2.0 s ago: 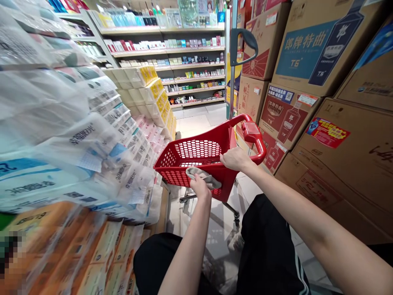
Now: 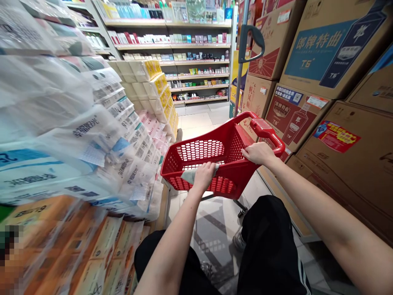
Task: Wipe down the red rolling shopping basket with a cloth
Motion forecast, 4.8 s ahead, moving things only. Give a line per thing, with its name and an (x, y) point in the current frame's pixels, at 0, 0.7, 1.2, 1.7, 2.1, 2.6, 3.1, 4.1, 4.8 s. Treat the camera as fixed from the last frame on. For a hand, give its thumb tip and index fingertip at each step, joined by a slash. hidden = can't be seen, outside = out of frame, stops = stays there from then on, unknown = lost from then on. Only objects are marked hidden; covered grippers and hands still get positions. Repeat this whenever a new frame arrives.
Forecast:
grey cleaning cloth: (192, 175) (190, 178) (170, 177) (189, 178) (177, 181) (171, 182) (172, 181) (192, 181) (197, 182)
left hand: (214, 169)/(215, 168) (214, 171)/(216, 170) (186, 177)/(187, 175) (215, 171)/(216, 169) (178, 180)/(181, 178) (198, 175)/(197, 175) (191, 176)/(194, 167) (196, 186)/(198, 182) (205, 186)/(202, 180)
right hand: (243, 150)/(251, 154) (225, 162)/(233, 165) (222, 165)/(232, 167) (222, 166)/(231, 167) (223, 165)/(231, 167) (222, 165)/(231, 168) (221, 165)/(230, 167) (217, 166)/(226, 168) (215, 166)/(225, 168)

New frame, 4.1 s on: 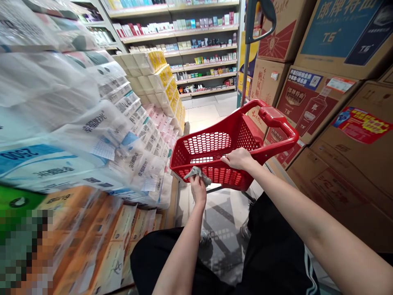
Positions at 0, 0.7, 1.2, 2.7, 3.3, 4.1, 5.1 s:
grey cleaning cloth: (197, 174) (202, 175) (205, 176) (219, 176) (220, 179) (206, 175) (197, 171)
left hand: (201, 179)/(203, 175) (210, 178)/(207, 172) (211, 179)/(209, 173) (222, 178)/(225, 178) (224, 181)/(225, 180) (207, 168)/(206, 164) (200, 172)/(198, 166)

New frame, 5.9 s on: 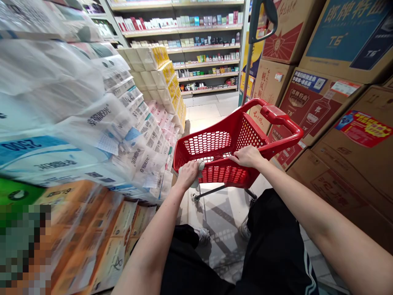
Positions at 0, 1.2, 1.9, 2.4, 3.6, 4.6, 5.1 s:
grey cleaning cloth: (200, 168) (207, 169) (208, 168) (222, 163) (200, 172) (202, 182) (218, 184)
left hand: (198, 169)/(199, 166) (212, 167)/(209, 162) (204, 168)/(204, 165) (220, 164)/(220, 160) (195, 173)/(196, 171) (199, 182)/(199, 181) (213, 184)/(214, 185)
right hand: (230, 157)/(239, 158) (230, 154)/(239, 159) (233, 154)/(240, 158) (235, 151)/(241, 156) (225, 145)/(230, 150) (216, 156)/(220, 161) (225, 157)/(227, 157)

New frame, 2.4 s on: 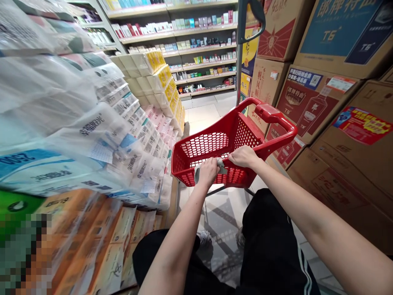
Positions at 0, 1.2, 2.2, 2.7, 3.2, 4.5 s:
red rolling shopping basket: (222, 150) (219, 148) (214, 151) (219, 150) (219, 149) hidden
grey cleaning cloth: (218, 166) (197, 177) (198, 186) (214, 188) (217, 185) (191, 194)
left hand: (216, 168)/(215, 164) (191, 178)/(192, 176) (195, 187)/(195, 185) (209, 189)/(210, 189) (213, 187)/(215, 184) (214, 193)/(218, 187)
right hand: (230, 155)/(236, 159) (221, 149)/(227, 153) (211, 160)/(217, 164) (221, 160)/(224, 160) (223, 160)/(223, 152) unknown

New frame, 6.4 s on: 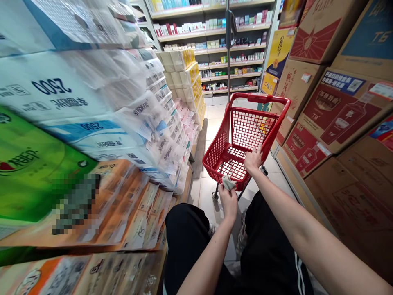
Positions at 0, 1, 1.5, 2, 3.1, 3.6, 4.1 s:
red rolling shopping basket: (240, 147) (238, 144) (236, 140) (234, 139) hidden (238, 141) (238, 140)
grey cleaning cloth: (228, 183) (198, 159) (205, 161) (208, 167) (227, 181) (230, 178) (233, 179)
left hand: (233, 187)/(234, 183) (204, 160)/(205, 161) (208, 160)/(207, 160) (208, 164)/(208, 165) (226, 179)/(225, 177) (231, 178)/(231, 177) (234, 179)/(234, 178)
right hand: (247, 155)/(247, 153) (246, 154)/(244, 154) (246, 153)/(245, 143) (244, 153)/(241, 151) unknown

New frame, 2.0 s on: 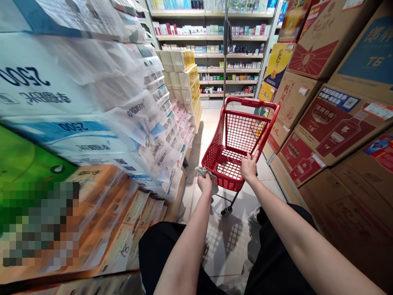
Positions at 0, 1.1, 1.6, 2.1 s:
grey cleaning cloth: (207, 175) (226, 192) (230, 189) (234, 191)
left hand: (207, 172)/(207, 173) (225, 190)/(224, 187) (231, 189)/(231, 187) (235, 191)/(235, 189)

